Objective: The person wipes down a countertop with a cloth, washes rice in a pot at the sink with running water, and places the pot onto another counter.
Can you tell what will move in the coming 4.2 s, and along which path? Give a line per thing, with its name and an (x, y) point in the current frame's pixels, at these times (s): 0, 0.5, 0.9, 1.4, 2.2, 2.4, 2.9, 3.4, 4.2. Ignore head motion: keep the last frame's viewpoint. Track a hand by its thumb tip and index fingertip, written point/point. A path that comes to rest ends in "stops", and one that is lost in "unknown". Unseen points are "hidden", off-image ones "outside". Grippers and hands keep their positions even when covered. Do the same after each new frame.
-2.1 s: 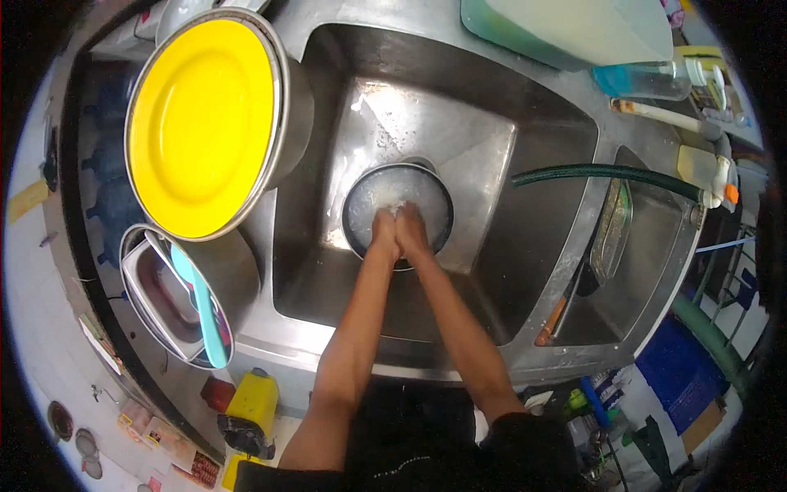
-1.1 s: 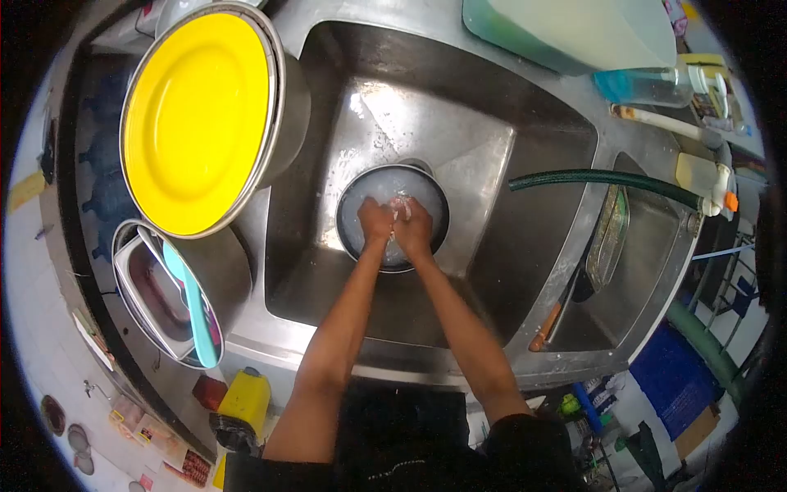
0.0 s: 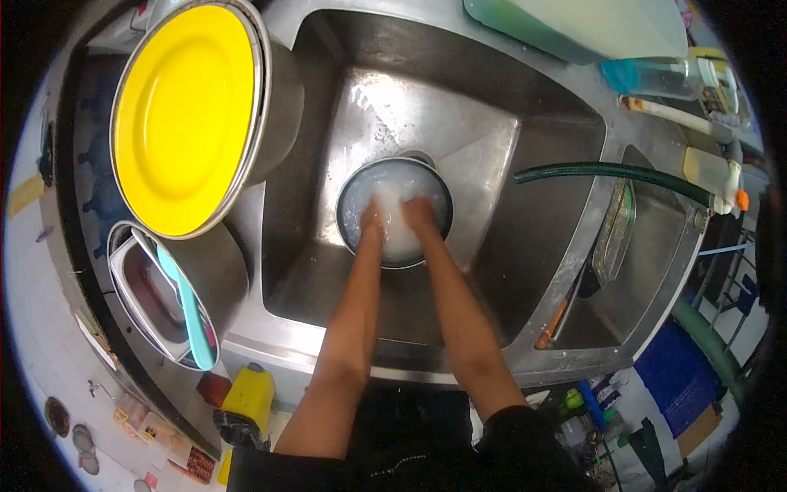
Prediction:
left hand: (371, 195)/(381, 202) (389, 198)/(383, 199) (388, 205)/(382, 207) (384, 202)/(391, 210) (395, 198)/(390, 186) (389, 205)/(382, 196) (388, 210)/(379, 215) (387, 195)/(386, 206) (378, 209)/(375, 209)
right hand: (400, 204)/(409, 208) (399, 210)/(404, 207) (408, 202)/(416, 201) (395, 211)/(407, 215) (401, 209)/(408, 195) (402, 201)/(405, 183) (403, 199)/(413, 201) (402, 195)/(415, 192) (405, 204)/(409, 206)

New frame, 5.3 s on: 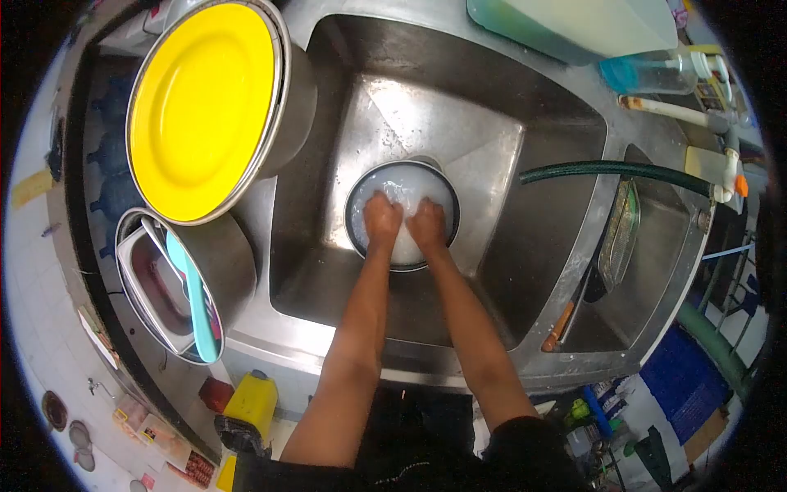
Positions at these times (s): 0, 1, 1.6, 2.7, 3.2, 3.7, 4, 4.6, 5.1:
left hand: (392, 202)/(381, 198) (395, 206)/(383, 217) (394, 198)/(405, 206) (390, 214)/(386, 208) (404, 212)/(393, 205) (423, 204)/(419, 186) (416, 193)/(396, 186) (367, 171)/(351, 186) (374, 167)/(359, 179)
right hand: (410, 210)/(420, 206) (404, 207)/(421, 211) (412, 194)/(402, 197) (413, 221)/(417, 222) (412, 206)/(418, 192) (434, 212)/(432, 198) (440, 214)/(454, 216) (447, 236)/(453, 220) (463, 241)/(465, 228)

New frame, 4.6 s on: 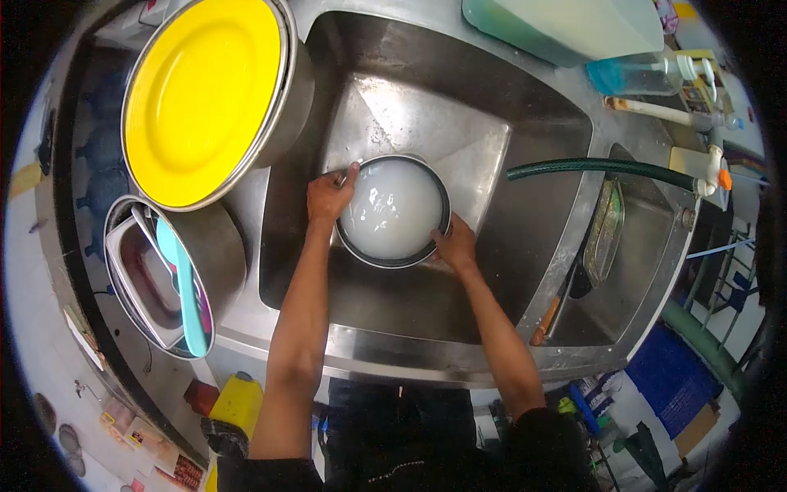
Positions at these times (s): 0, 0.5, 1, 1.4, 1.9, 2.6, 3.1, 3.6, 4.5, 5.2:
round dark metal pot of rice: (393, 212) (404, 209) (404, 212) (404, 214) (407, 215) (407, 218) (406, 218) (405, 218) (414, 196) (412, 194)
left hand: (356, 167)/(340, 182) (364, 163)/(348, 175) (362, 161)/(351, 168) (362, 159)/(353, 168) (358, 162)/(346, 165) (352, 158)/(345, 164) (351, 155)/(348, 161) (353, 155)/(349, 160) (358, 158)/(351, 148) (344, 166)/(350, 153)
right hand: (434, 232)/(440, 216) (451, 236)/(453, 223) (446, 242)/(447, 227) (443, 246)/(444, 232) (444, 251)/(446, 244) (439, 256)/(443, 254) (436, 256)/(448, 264) (435, 258)/(443, 264) (459, 226)/(461, 220) (725, 166)/(720, 160)

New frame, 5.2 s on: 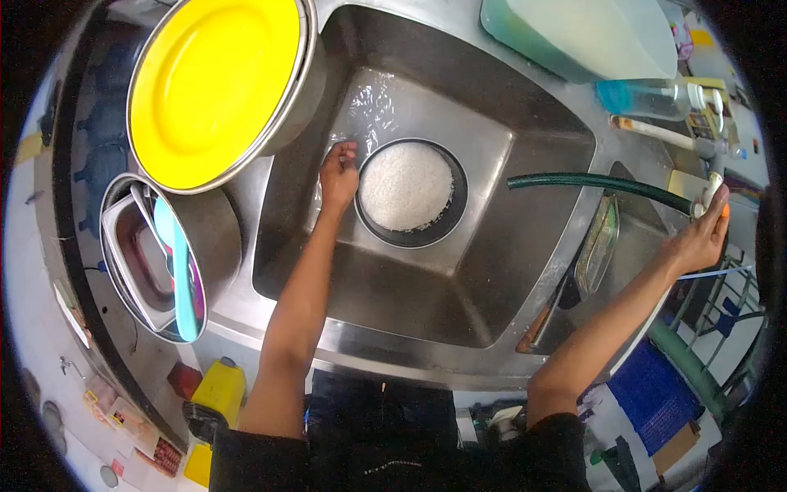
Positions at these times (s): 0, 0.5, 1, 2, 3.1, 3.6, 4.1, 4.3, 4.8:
left hand: (346, 159)/(353, 147) (352, 156)/(354, 151) (356, 154)/(356, 151) (350, 158)/(347, 158) stops
right hand: (723, 196)/(720, 189) (720, 207)/(717, 196) (714, 212)/(721, 193) (389, 199)/(388, 181) (390, 206)/(400, 190) (408, 179)/(422, 167) (398, 202)/(419, 177) (411, 190)/(424, 175) (390, 187)/(386, 170)

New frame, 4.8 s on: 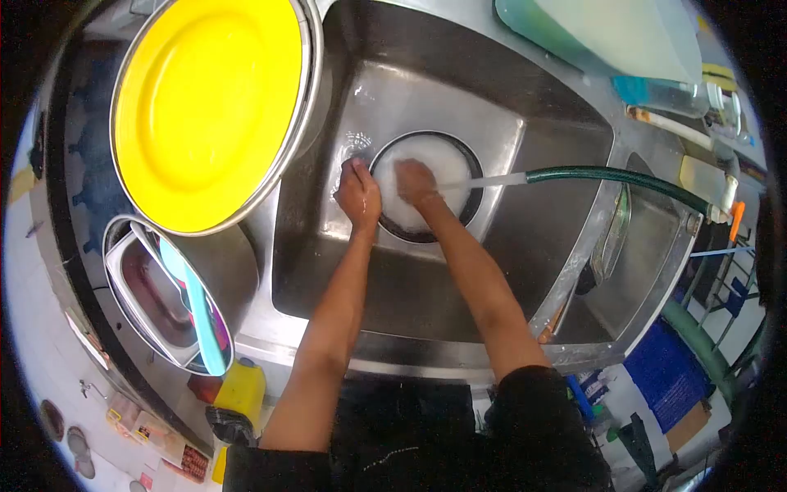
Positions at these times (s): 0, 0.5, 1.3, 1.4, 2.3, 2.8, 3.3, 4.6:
right hand: (402, 184)/(396, 166) (409, 204)/(432, 171) (406, 195)/(423, 166) (403, 199)/(423, 172) (421, 168)/(420, 163) (390, 194)/(389, 172) (409, 189)/(421, 174) (417, 172)/(427, 156)

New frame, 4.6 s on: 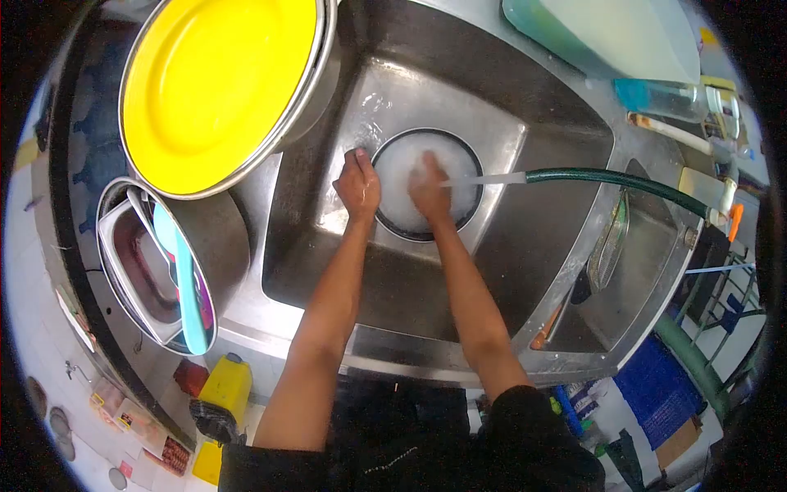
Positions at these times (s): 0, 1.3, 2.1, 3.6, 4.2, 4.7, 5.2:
round dark metal pot of rice: (427, 184) (424, 185) (426, 185) (416, 210) (433, 220) (438, 221) (439, 221)
left hand: (360, 152)/(359, 154) (364, 153)/(362, 152) (373, 136)/(372, 156) (370, 127)/(368, 144) (385, 123)/(386, 139) (382, 122)/(385, 136) (380, 120)/(395, 148)
right hand: (417, 169)/(428, 154) (726, 234)/(740, 211) (476, 194)/(489, 186) (452, 252)/(462, 246) (473, 262)/(484, 262) (478, 263)/(490, 265) (481, 266)/(493, 271)

